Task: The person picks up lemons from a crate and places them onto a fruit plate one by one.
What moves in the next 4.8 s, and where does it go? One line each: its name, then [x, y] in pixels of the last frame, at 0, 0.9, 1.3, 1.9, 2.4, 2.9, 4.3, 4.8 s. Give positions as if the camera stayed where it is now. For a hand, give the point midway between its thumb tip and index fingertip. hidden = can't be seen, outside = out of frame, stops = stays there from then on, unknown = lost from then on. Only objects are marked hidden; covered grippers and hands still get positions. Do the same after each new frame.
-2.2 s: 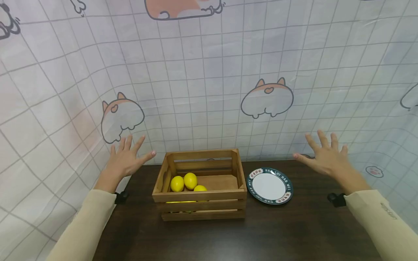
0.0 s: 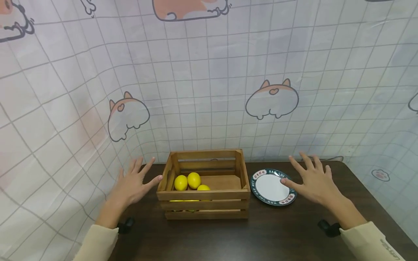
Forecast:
right hand: [282, 166] [253, 166] [239, 161] [222, 156] [208, 154] [202, 154] [193, 164] [192, 169]

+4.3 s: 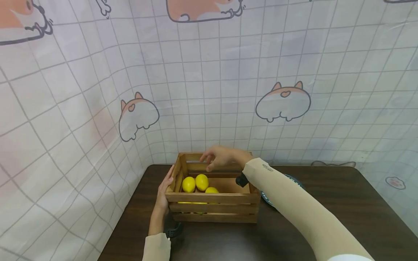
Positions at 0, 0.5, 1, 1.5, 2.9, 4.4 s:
right hand: [202, 165] [200, 171] [200, 175] [200, 177] [200, 181] [202, 183]

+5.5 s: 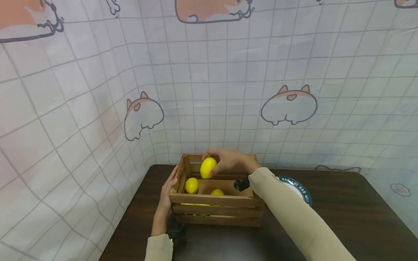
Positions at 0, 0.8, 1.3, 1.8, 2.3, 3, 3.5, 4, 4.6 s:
yellow lemon: [208, 168] [222, 165] [237, 166] [255, 170] [268, 171] [279, 173] [278, 179] [276, 187] [275, 192]
right hand: [206, 167] [218, 163] [232, 164] [251, 168] [263, 170] [274, 171] [273, 176] [271, 183] [270, 189]

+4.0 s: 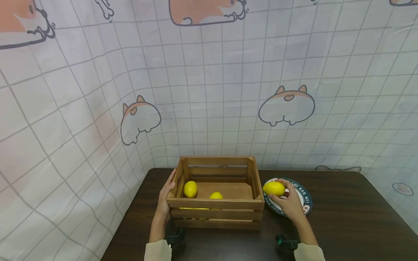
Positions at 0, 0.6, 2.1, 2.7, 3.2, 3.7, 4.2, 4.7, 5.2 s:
right hand: [270, 185] [270, 191] [274, 190] [277, 188] [283, 181] [275, 175] [245, 183] [223, 185] [210, 179]

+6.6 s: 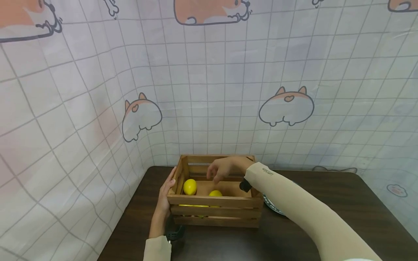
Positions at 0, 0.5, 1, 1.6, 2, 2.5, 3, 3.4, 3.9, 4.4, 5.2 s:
yellow lemon: [216, 194] [216, 194] [216, 194] [214, 195] [214, 195] [215, 195] [216, 193] [214, 191] [214, 185] [214, 179] [217, 170]
right hand: [210, 180] [212, 184] [211, 191] [213, 194] [212, 195] [213, 195] [214, 196] [214, 191] [215, 184] [214, 178] [215, 170]

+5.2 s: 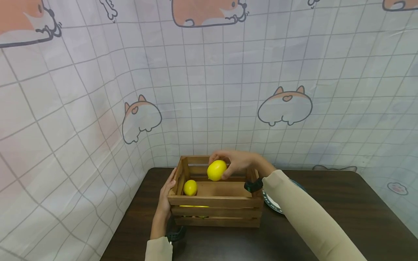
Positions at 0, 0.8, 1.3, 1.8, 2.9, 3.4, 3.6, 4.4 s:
yellow lemon: [217, 170] [226, 170] [236, 171] [249, 174] [273, 181] [281, 182] [284, 183] [285, 193]
right hand: [215, 170] [223, 170] [233, 170] [246, 173] [270, 179] [277, 179] [278, 180] [279, 188]

